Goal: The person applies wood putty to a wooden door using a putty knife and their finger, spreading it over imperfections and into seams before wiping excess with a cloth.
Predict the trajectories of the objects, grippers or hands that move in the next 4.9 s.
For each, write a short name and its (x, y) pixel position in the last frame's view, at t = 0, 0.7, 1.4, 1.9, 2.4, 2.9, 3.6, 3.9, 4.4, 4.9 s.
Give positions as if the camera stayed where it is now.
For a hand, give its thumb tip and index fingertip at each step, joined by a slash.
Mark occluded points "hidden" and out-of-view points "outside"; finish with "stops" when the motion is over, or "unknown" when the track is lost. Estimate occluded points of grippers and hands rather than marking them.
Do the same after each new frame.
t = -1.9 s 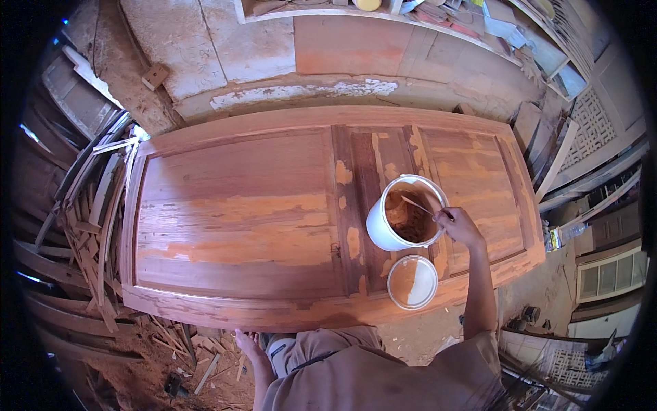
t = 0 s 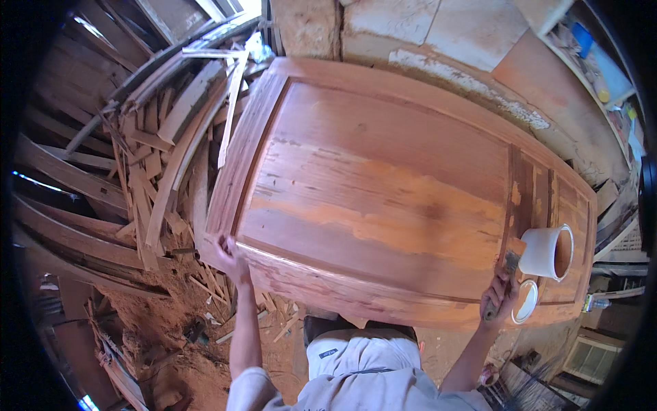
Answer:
metal putty knife: (504, 274) (394, 234) (319, 177) (326, 176) (337, 188) (351, 185) (370, 191) (379, 193) (387, 209) (351, 191)
left hand: (228, 239)/(223, 235) (246, 140)/(232, 140) stops
right hand: (517, 275)/(509, 270) (406, 229)/(392, 227) (315, 183)/(323, 171) (321, 183)/(329, 173) (333, 192)/(340, 181) (346, 190)/(353, 179) (365, 197)/(372, 189) (374, 198)/(381, 190) (385, 208)/(392, 199) (353, 195)/(356, 191)

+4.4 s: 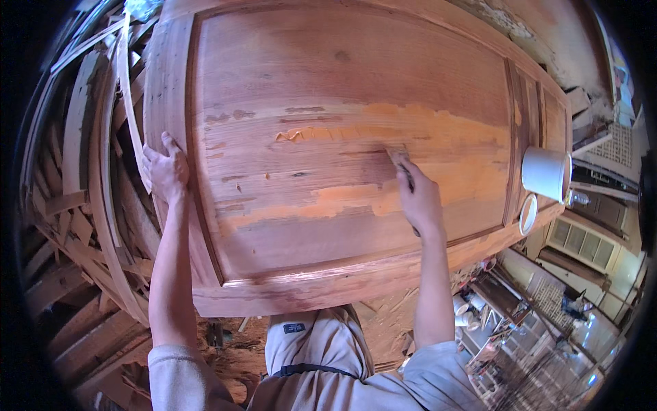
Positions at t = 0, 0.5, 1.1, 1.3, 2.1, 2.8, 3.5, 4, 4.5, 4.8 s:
metal putty knife: (403, 170) (357, 163) (405, 139) (450, 149) (371, 172) (390, 168) (363, 164) (397, 168) (396, 157) (411, 168)
right hand: (403, 170)/(405, 153) (365, 173)/(362, 161) (412, 146)/(410, 140) (446, 157)/(444, 148) (364, 189)/(367, 167) (387, 185)/(390, 164) (369, 177)/(361, 162) (395, 177)/(395, 156) (393, 169)/(396, 150) (403, 175)/(406, 153)

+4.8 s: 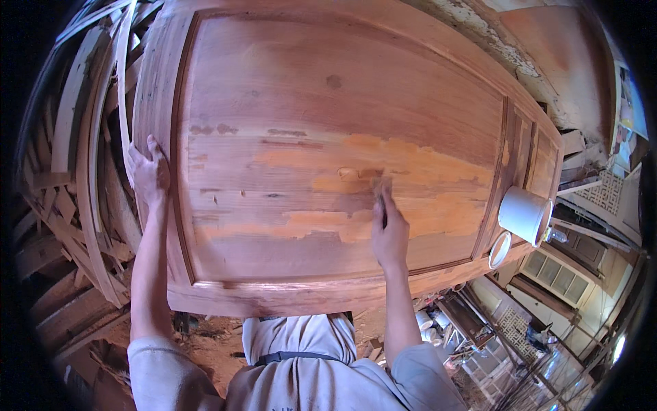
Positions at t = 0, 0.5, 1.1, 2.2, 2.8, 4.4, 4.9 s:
metal putty knife: (383, 198) (391, 191) (401, 209) (445, 200) (402, 208) (384, 210) (402, 203)
right hand: (374, 204)/(381, 183) (386, 200)/(393, 184) (397, 212)/(402, 195) (438, 205)/(436, 187) (402, 212)/(403, 191) (382, 221)/(389, 202) (397, 213)/(404, 196)

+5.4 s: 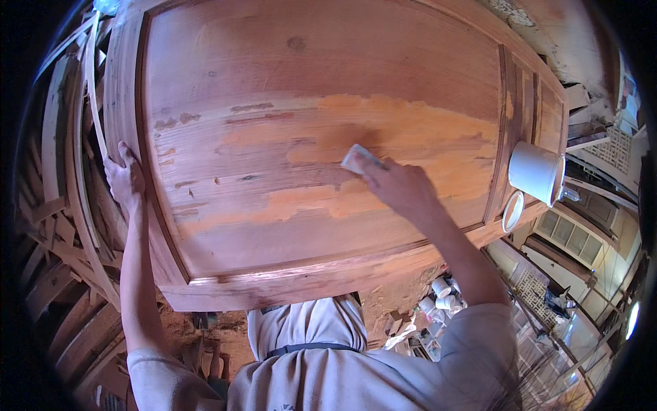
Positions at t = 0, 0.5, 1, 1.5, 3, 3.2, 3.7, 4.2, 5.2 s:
metal putty knife: (364, 164) (415, 173) (392, 174) (400, 176) (403, 160) (443, 160) (443, 212) (434, 212) (433, 155)
right hand: (374, 179)/(362, 159) (413, 182)/(412, 162) (390, 185)/(392, 166) (399, 184)/(404, 165) (409, 174)/(397, 152) (445, 167)/(435, 149) (451, 202)/(448, 186) (438, 204)/(440, 188) (434, 158)/(433, 142)

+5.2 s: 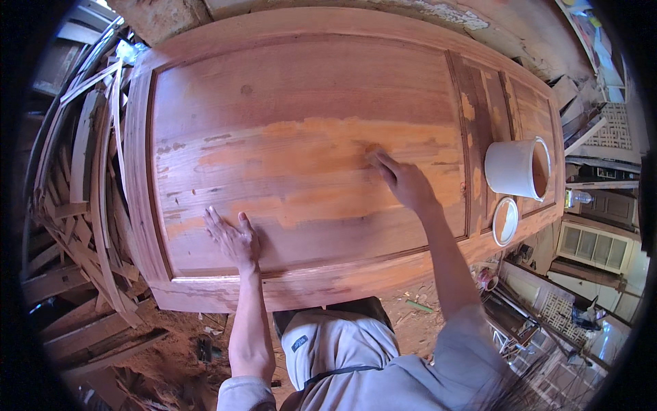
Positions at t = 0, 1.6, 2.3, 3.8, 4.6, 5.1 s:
metal putty knife: (383, 165) (354, 183) (382, 174) (442, 188) (433, 181) (444, 164)
right hand: (383, 168)/(381, 154) (349, 193)/(354, 173) (382, 180)/(379, 169) (438, 198)/(446, 178) (431, 188)/(434, 168) (449, 171)/(439, 158)

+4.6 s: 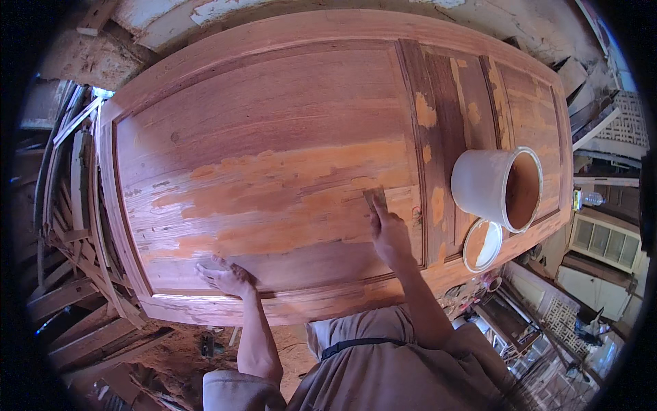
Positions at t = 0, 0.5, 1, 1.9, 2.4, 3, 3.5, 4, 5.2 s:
metal putty knife: (378, 208) (391, 187) (351, 209) (372, 196) (392, 183) (401, 195) (381, 179) (398, 181) (342, 194)
right hand: (376, 215)/(378, 192) (396, 196)/(385, 180) (350, 219)/(354, 195) (373, 204)/(374, 180) (388, 193)/(391, 171) (401, 199)/(400, 179) (389, 189)/(376, 173) (396, 190)/(391, 166) (348, 207)/(341, 186)

